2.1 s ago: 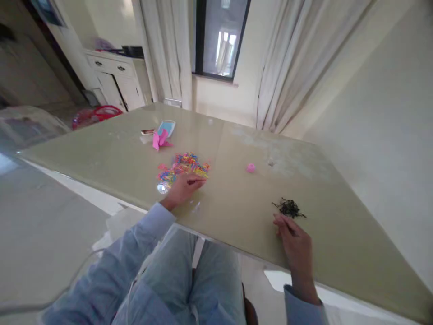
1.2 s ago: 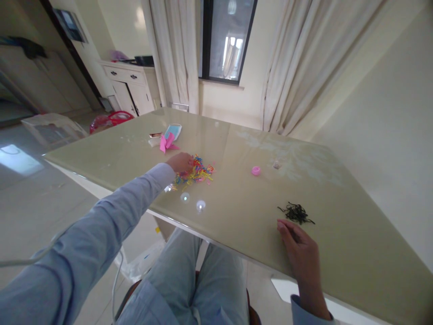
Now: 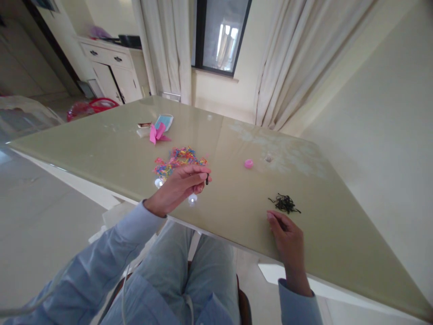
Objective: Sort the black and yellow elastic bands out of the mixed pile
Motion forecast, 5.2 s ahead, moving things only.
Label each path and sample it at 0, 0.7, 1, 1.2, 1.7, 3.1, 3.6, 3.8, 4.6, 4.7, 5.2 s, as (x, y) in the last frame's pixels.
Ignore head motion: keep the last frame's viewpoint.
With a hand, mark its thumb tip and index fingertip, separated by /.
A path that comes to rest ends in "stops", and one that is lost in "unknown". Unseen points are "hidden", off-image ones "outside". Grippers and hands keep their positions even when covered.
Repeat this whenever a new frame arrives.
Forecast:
black elastic band: (207, 179) (236, 185) (273, 187) (288, 196) hidden hidden hidden hidden hidden hidden hidden
left hand: (207, 176)/(209, 173) (233, 183)/(232, 181) (272, 187)/(268, 184) (290, 194)/(286, 193) (282, 196)/(283, 197) (210, 195)/(217, 196) (210, 193)/(216, 194) (210, 193)/(216, 194) stops
right hand: (270, 215)/(267, 213) (269, 215)/(264, 213) (272, 215)/(266, 214) (273, 215)/(267, 213) (274, 215)/(269, 214) (187, 160)/(184, 161) (186, 161)/(185, 163) (187, 162)/(186, 164) (190, 160)/(189, 164) stops

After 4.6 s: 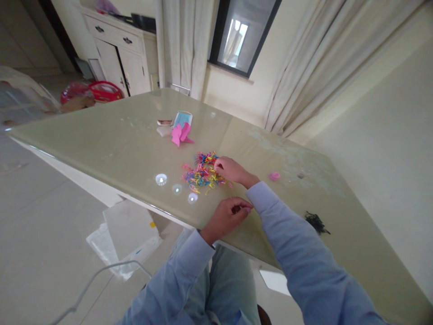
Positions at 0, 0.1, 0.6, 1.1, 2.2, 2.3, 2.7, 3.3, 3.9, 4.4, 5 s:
black elastic band: hidden hidden (218, 169) (220, 170) (278, 198) (291, 204) (323, 230) hidden hidden hidden hidden
left hand: (249, 209)/(253, 210) (249, 208)/(252, 209) (249, 207)/(252, 209) (249, 207)/(252, 208) (249, 206)/(247, 205) (248, 206)/(246, 204) (251, 207)/(245, 203) (249, 206)/(244, 202) (249, 204)/(245, 202) (203, 161)/(204, 158) (204, 162)/(200, 162)
right hand: (217, 168)/(215, 172) (219, 169)/(217, 173) (218, 168)/(216, 170) (221, 167)/(218, 171) (287, 202)/(278, 202) (298, 209)/(288, 208) (332, 236)/(321, 234) (332, 231)/(327, 228) (288, 231)/(282, 229) (292, 234)/(285, 231) (291, 234)/(284, 232)

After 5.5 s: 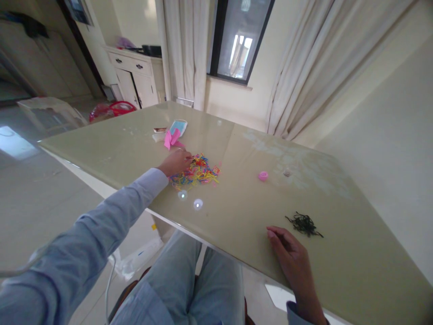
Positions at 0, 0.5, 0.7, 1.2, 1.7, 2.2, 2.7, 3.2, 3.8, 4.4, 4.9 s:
black elastic band: hidden (192, 161) (192, 160) (189, 160) (219, 181) (272, 212) (294, 218) (310, 220) hidden hidden hidden
left hand: (191, 160)/(190, 162) (190, 161)/(191, 163) (189, 160)/(189, 162) (188, 160)/(186, 163) (214, 178)/(213, 185) (267, 206)/(262, 215) (288, 213)/(286, 219) (311, 219)/(308, 222) (288, 214)/(290, 215) (217, 201)/(220, 203) (214, 197)/(219, 198)
right hand: (270, 233)/(267, 231) (271, 234)/(268, 231) (271, 233)/(267, 231) (270, 233)/(267, 231) (269, 232)/(266, 231) (272, 232)/(266, 230) (274, 234)/(268, 231) (276, 234)/(271, 235) (276, 235)/(271, 233) (269, 232)/(265, 231) (220, 189)/(219, 187)

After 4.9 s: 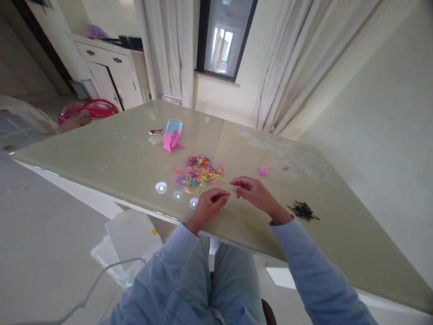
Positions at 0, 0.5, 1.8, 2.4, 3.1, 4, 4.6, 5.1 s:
black elastic band: hidden hidden (226, 171) (261, 201) (296, 215) hidden hidden hidden
left hand: (227, 196)/(230, 197) (227, 199)/(233, 199) (226, 196)/(230, 197) (226, 196)/(227, 195) (227, 196)/(225, 193) (227, 196)/(225, 195) (206, 170)/(205, 170) (195, 163)/(195, 165)
right hand: (232, 188)/(229, 186) (200, 163)/(196, 162) (228, 171)/(225, 174) (266, 202)/(257, 205) (303, 219)/(296, 223) (277, 222)/(271, 220) (287, 226)/(282, 223) (287, 227)/(281, 225)

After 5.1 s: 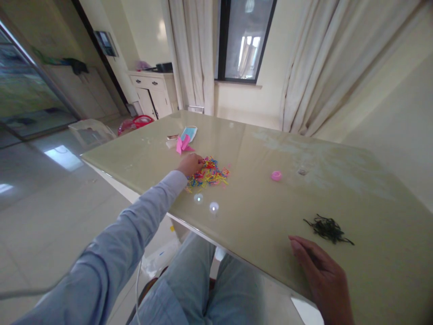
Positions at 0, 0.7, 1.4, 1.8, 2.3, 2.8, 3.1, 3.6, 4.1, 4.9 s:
black elastic band: hidden hidden hidden (202, 169) (204, 172) (235, 194) (272, 200) (331, 221) hidden hidden
left hand: (201, 165)/(202, 167) (197, 159)/(195, 163) (201, 165)/(201, 167) (203, 172)/(202, 171) (203, 168)/(202, 175) (230, 191)/(231, 196) (268, 199)/(264, 204) (330, 222)/(330, 224) (284, 214)/(285, 217) (231, 203)/(236, 207)
right hand: (294, 245)/(289, 241) (294, 245)/(290, 241) (291, 245)/(288, 241) (291, 245)/(288, 241) (290, 244)/(287, 241) (293, 244)/(288, 241) (294, 244)/(288, 241) (297, 244)/(289, 243) (302, 241)/(294, 238) (231, 190)/(233, 192)

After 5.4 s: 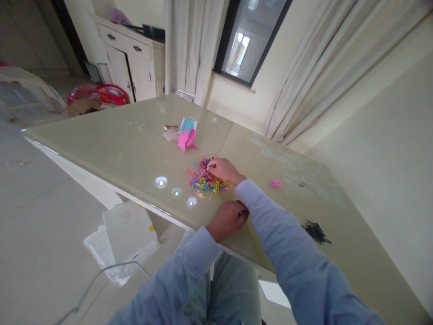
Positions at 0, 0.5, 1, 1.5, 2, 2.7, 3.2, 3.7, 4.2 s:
black elastic band: hidden hidden (213, 163) (238, 175) (293, 214) (349, 238) hidden hidden hidden
left hand: (244, 214)/(250, 219) (244, 215)/(248, 220) (247, 213)/(252, 215) (247, 212)/(251, 215) (248, 212)/(248, 213) (250, 214)/(245, 212) (250, 212)/(246, 211) (239, 182)/(236, 181) (213, 155)/(214, 156)
right hand: (208, 168)/(206, 171) (208, 169)/(206, 171) (215, 166)/(212, 166) (244, 178)/(241, 174) (301, 219)/(294, 215) (356, 245)/(350, 241) (303, 237)/(297, 233) (292, 236)/(285, 233) (290, 236)/(283, 234)

